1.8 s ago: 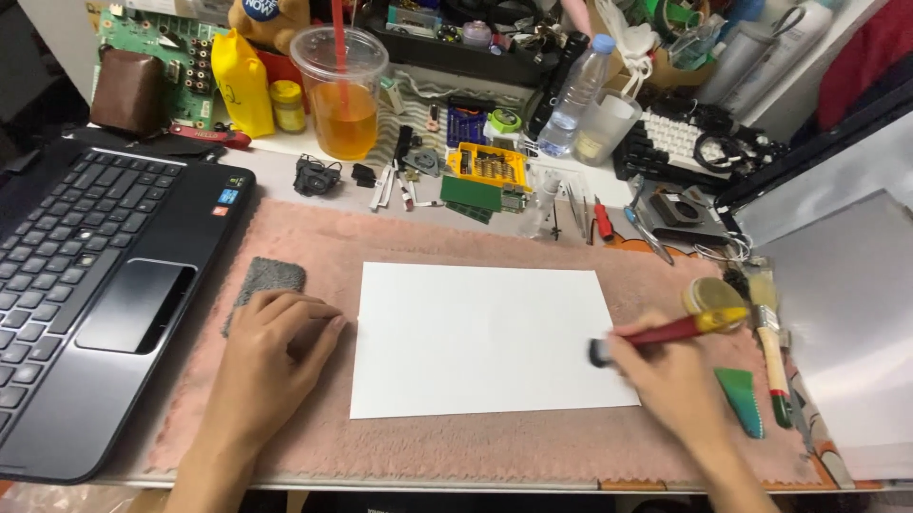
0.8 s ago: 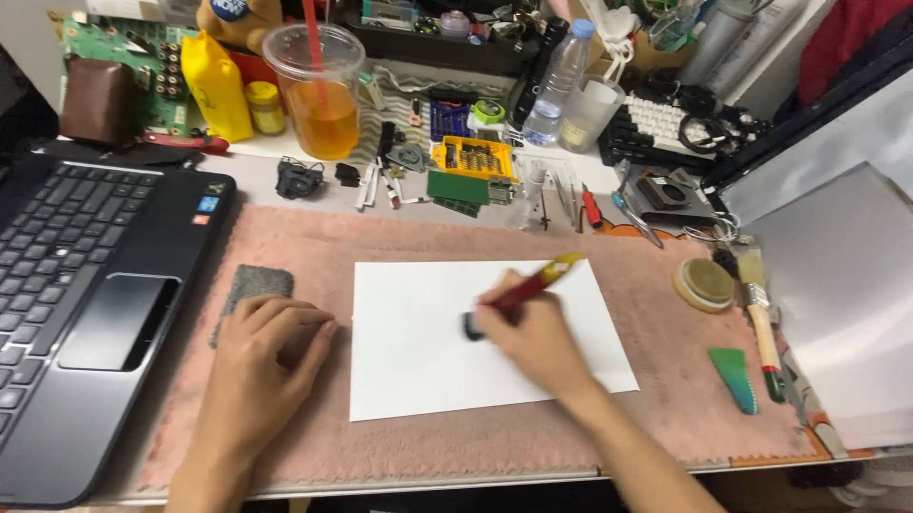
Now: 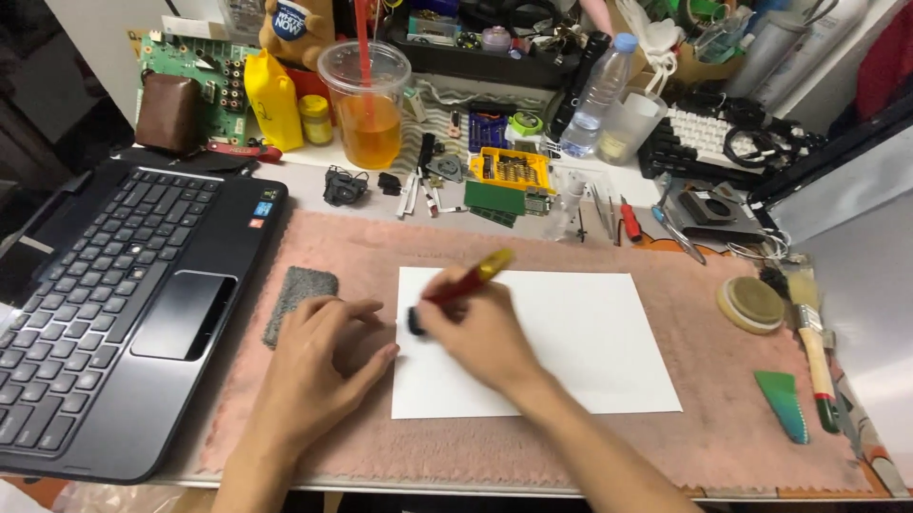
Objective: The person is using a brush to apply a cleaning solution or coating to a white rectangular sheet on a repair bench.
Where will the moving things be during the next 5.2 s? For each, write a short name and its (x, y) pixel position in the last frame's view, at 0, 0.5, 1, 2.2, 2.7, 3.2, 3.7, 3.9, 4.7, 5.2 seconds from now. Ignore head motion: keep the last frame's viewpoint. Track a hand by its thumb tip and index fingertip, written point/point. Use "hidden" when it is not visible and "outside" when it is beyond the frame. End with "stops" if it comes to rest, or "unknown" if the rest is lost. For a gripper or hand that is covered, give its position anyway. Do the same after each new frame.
red and yellow handled brush: (459, 286) (651, 295) (597, 281) (507, 268) (610, 276) (618, 260) (475, 256) (589, 262) (682, 287) (746, 455)
left hand: (393, 354)/(379, 310) (399, 366)/(381, 315) (394, 375)/(377, 309) (397, 368)/(394, 347) (394, 369)/(396, 352) (402, 367)/(397, 352) (400, 366)/(395, 355) (398, 367)/(397, 353) (387, 370)/(389, 352) (386, 372)/(387, 353)
right hand: (426, 307)/(424, 309) (593, 308)/(597, 308) (540, 298)/(543, 294) (460, 290)/(463, 289) (553, 294)/(559, 292) (562, 283)/(568, 278) (434, 275)/(440, 272) (535, 277)/(544, 274) (633, 272)/(649, 291) (669, 424)/(674, 437)

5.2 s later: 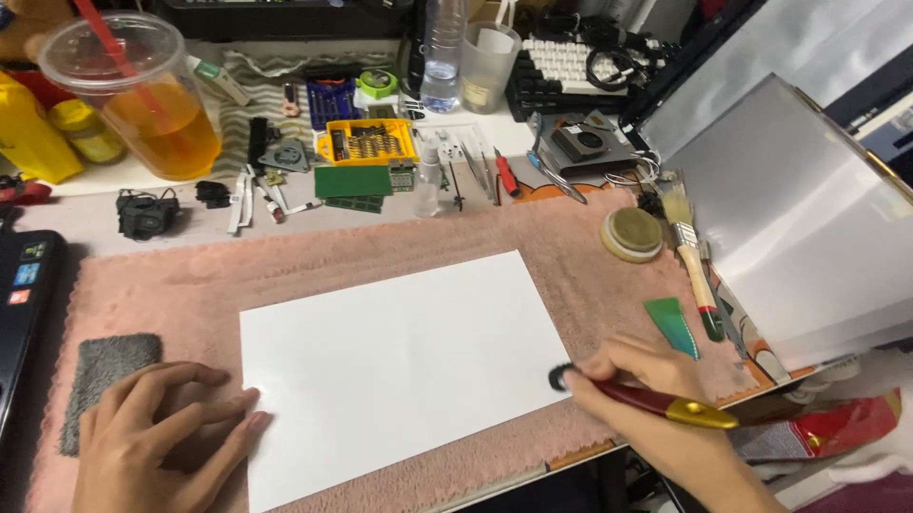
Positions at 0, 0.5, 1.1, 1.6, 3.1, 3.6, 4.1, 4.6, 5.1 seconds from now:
red and yellow handled brush: (642, 398) (678, 360) (685, 389) (653, 371) (384, 422) (430, 394) (455, 407) (486, 371) (511, 394)
left hand: (258, 425)/(254, 404) (259, 416)/(246, 399) (257, 410)/(241, 392) (262, 406)/(256, 389) (198, 396)/(193, 394) (202, 395)/(195, 391) (203, 392)/(195, 396) (245, 409)/(213, 395) (244, 408)/(213, 395)
right hand: (571, 386)/(577, 398) (607, 346)/(613, 339) (599, 384)/(598, 376) (582, 377)/(571, 365) (303, 460)/(297, 453) (339, 439)/(330, 424) (369, 443)/(358, 439) (400, 410)/(389, 400) (430, 425)/(412, 420)

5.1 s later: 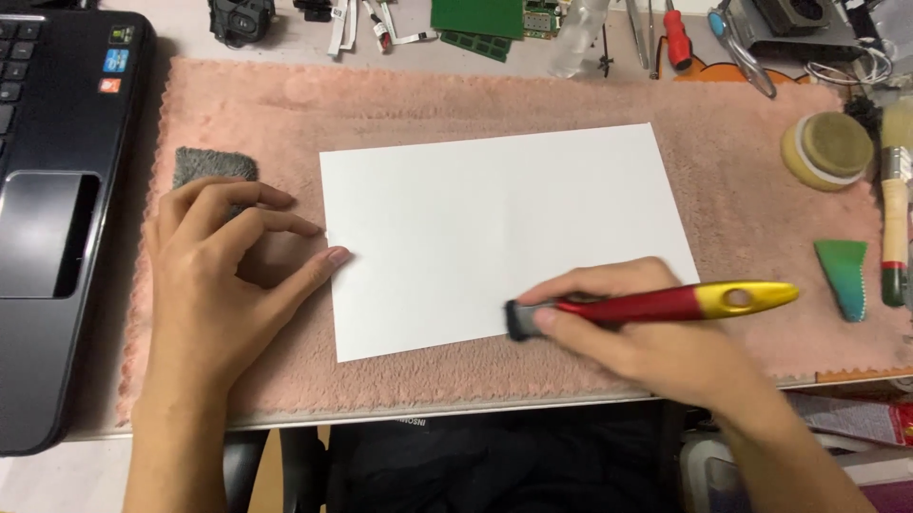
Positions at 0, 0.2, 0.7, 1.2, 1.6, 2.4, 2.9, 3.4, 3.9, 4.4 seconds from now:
red and yellow handled brush: (649, 306) (669, 273) (710, 293) (750, 264) (760, 281) (813, 257) (781, 246) (763, 195) (744, 213) (697, 232)
right hand: (542, 317)/(517, 308) (558, 286)/(541, 274) (590, 305)/(570, 300) (625, 276)/(611, 273) (645, 281)/(626, 274) (695, 270)/(679, 272) (669, 260)/(652, 259) (665, 231)/(649, 234) (653, 240)/(639, 254) (612, 250)/(594, 256)

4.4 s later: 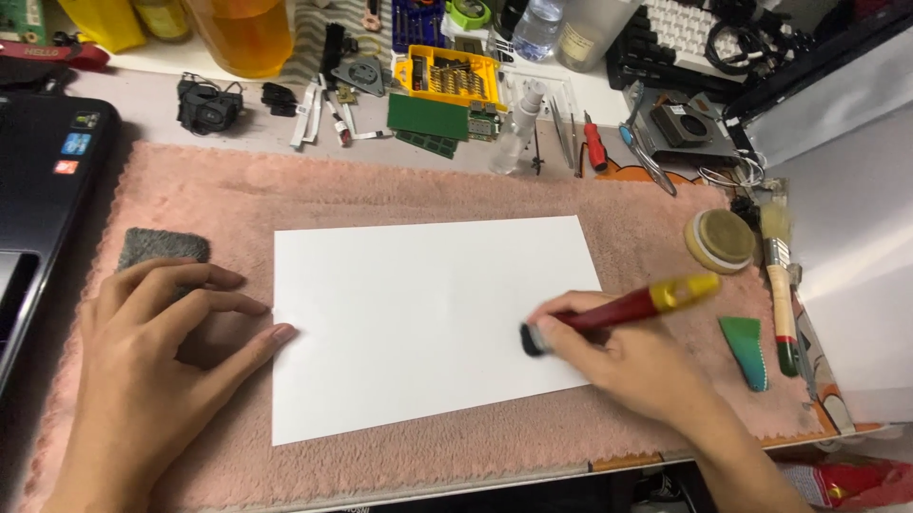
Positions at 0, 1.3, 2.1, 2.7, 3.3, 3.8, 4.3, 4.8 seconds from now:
red and yellow handled brush: (619, 311) (545, 325) (490, 321) (437, 311) (363, 298) (354, 287) (367, 272) (398, 278)
left hand: (285, 334)/(258, 308) (288, 331)/(263, 314) (262, 314)/(254, 307) (263, 314)/(248, 310) (263, 313)/(246, 312) (253, 308)/(253, 305) (248, 304)/(253, 304) (228, 299)/(234, 298)
right hand: (548, 326)/(534, 330) (466, 327)/(459, 329) (413, 329)/(406, 333) (368, 344)/(368, 351) (311, 342)/(315, 362) (288, 328)/(299, 334) (299, 315)/(308, 325) (349, 319)/(351, 333)

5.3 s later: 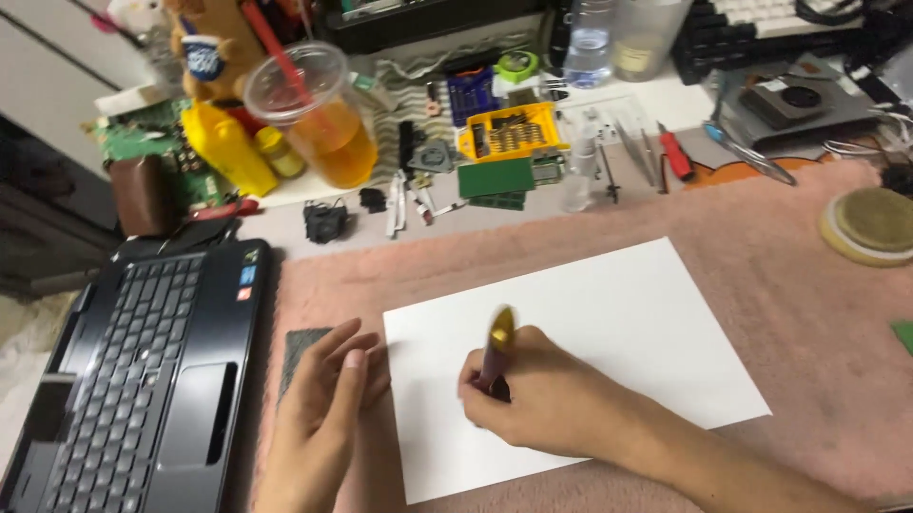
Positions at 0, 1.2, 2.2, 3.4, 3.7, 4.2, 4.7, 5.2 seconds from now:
red and yellow handled brush: (495, 359) (620, 333) (700, 309) (780, 300) (777, 287) (747, 264) (722, 259) (684, 268)
left hand: (355, 361)/(361, 326) (387, 347)/(384, 310) (385, 347)/(385, 310) (384, 343)/(380, 305) (386, 344)/(380, 305) (368, 339)/(385, 308) stops
right hand: (470, 380)/(494, 404) (563, 352)/(562, 367) (636, 336)/(630, 351) (707, 318)/(699, 329) (701, 313)/(690, 325) (680, 292)/(674, 310) (659, 292)/(655, 314) (621, 301)/(619, 318)

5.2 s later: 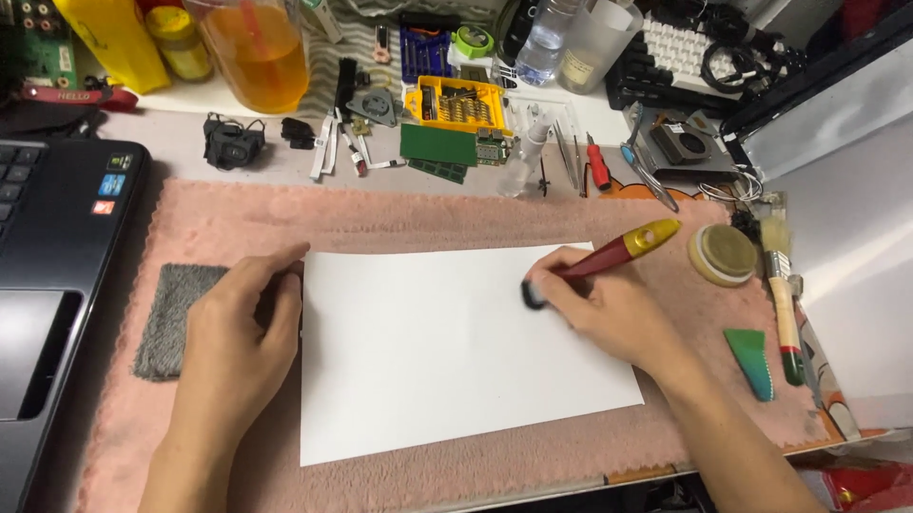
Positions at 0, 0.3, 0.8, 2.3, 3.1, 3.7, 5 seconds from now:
red and yellow handled brush: (599, 261) (581, 262) (532, 260) (353, 263) (353, 213) (388, 210) (485, 211)
left hand: (287, 284)/(306, 251) (287, 283)/(306, 251) (286, 283)/(307, 249) (288, 278)/(309, 262) (285, 279)/(308, 267) (300, 280)/(309, 263) (302, 287)/(307, 270)
right hand: (543, 283)/(536, 299) (525, 286)/(520, 300) (483, 295)/(478, 299) (327, 288)/(355, 318) (320, 249)/(344, 275) (357, 250)/(378, 274) (450, 245)/(454, 257)

